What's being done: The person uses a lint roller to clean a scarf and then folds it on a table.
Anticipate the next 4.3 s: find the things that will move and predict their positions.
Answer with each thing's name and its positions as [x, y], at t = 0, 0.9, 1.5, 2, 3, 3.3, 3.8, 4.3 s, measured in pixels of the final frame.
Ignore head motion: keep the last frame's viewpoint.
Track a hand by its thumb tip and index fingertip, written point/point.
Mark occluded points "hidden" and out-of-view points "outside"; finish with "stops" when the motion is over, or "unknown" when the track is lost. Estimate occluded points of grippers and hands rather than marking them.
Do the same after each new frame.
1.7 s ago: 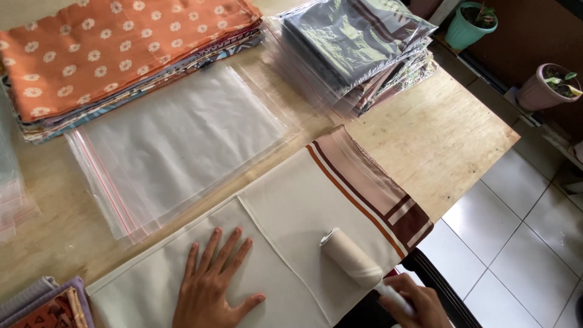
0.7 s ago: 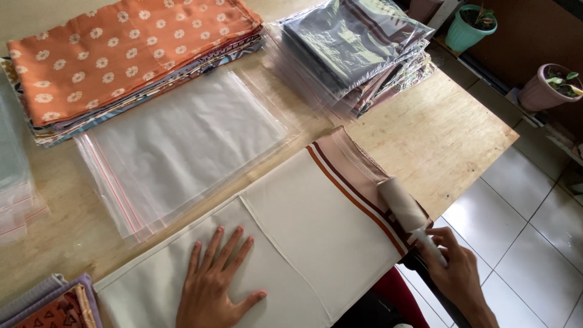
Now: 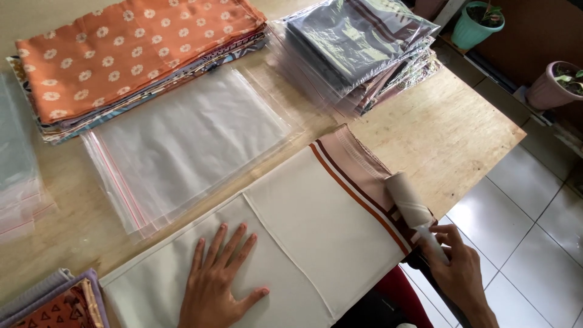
lint roller with white handle: [413, 208] [329, 232] [331, 199] [337, 155] [299, 181] [313, 164] [266, 216] [350, 139]
left hand: [270, 288]/[254, 235] [269, 289]/[252, 233] [254, 272]/[222, 224] [249, 270]/[217, 224] [237, 267]/[203, 223] stops
right hand: [421, 242]/[427, 236] [354, 261]/[356, 250] [344, 234]/[348, 226] [350, 178]/[353, 173] [316, 209]/[319, 199] [329, 188]/[330, 181] [292, 233]/[293, 223] [358, 170]/[360, 161]

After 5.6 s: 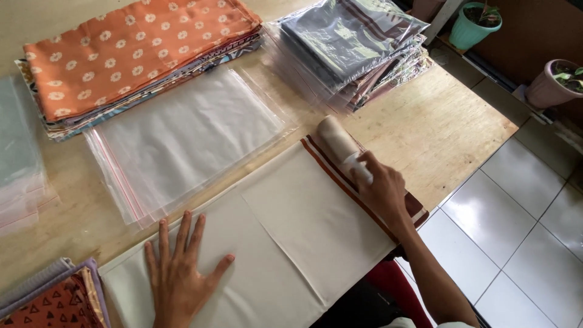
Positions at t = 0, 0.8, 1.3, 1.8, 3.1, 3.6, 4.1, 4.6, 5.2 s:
lint roller with white handle: [343, 149] [345, 162] [340, 169] [313, 234] [339, 230] [389, 195] [386, 211] [370, 233] [366, 239]
right hand: [354, 172]/[356, 165] [355, 192]/[360, 185] [355, 194]/[360, 186] [336, 258]/[339, 248] [360, 262]/[363, 254] [400, 230]/[403, 221] [399, 244]/[402, 235] [401, 269]/[400, 253] [385, 269]/[385, 264]

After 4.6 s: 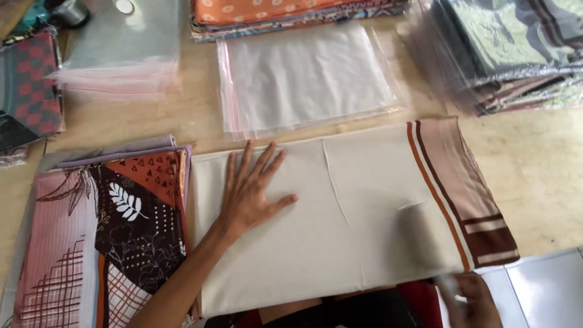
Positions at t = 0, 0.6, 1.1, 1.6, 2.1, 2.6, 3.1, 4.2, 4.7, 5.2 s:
lint roller with white handle: [430, 246] [430, 246] [406, 258] [467, 242] [489, 242] [402, 247] [389, 239] [415, 164] [370, 163] [413, 148]
right hand: [449, 296]/[455, 280] [438, 284]/[439, 280] [429, 300]/[432, 289] [468, 286]/[475, 286] [484, 282]/[495, 278] [414, 285]/[420, 280] [405, 278]/[411, 268] [418, 195]/[426, 189] [382, 193]/[389, 186] [418, 186]/[430, 180]

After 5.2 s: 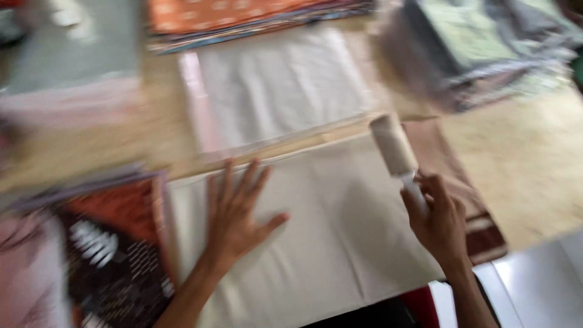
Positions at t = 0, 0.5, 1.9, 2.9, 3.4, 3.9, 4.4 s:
lint roller with white handle: [397, 154] [432, 136] [229, 222] [153, 211] [147, 209] [229, 312] [201, 207]
left hand: [288, 217]/[267, 168] [281, 213]/[263, 168] outside outside outside outside outside
right hand: [406, 193]/[417, 184] [433, 172]/[447, 167] [254, 205]/[243, 197] [184, 191]/[163, 195] [181, 184]/[161, 187] [268, 297]/[261, 286] [238, 206]/[230, 193]

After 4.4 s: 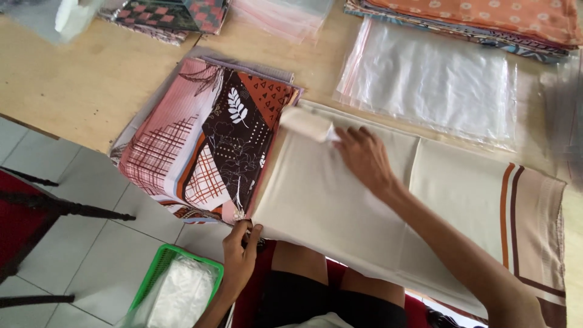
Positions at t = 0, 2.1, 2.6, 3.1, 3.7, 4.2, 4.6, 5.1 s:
lint roller with white handle: [312, 127] hidden [465, 294] [463, 270] [441, 268] [412, 282] [546, 314] [469, 272]
left hand: [258, 227]/[256, 237] [288, 199]/[292, 175] unknown

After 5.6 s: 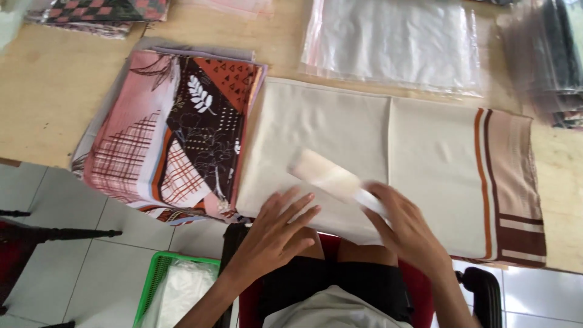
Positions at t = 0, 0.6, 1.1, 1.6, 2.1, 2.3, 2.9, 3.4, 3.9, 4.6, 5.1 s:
lint roller with white handle: [334, 180] [294, 88] [285, 200] [449, 219] [414, 213] [462, 221] [491, 221] [446, 221] [398, 220] [430, 221] [560, 244]
left hand: [313, 238]/[318, 208] [299, 231]/[297, 194] [269, 165]/[264, 132] [299, 173]/[290, 140] [304, 176]/[293, 141] [305, 177]/[294, 140] stops
right hand: [368, 214]/[370, 193] [319, 110]/[319, 96] [291, 241]/[283, 248] [427, 258]/[418, 255] [416, 253]/[403, 257] [442, 261]/[431, 261] [480, 259]/[463, 258] [456, 261]/[431, 261] [412, 271]/[388, 271] [432, 267]/[414, 262] [531, 278]/[519, 275]

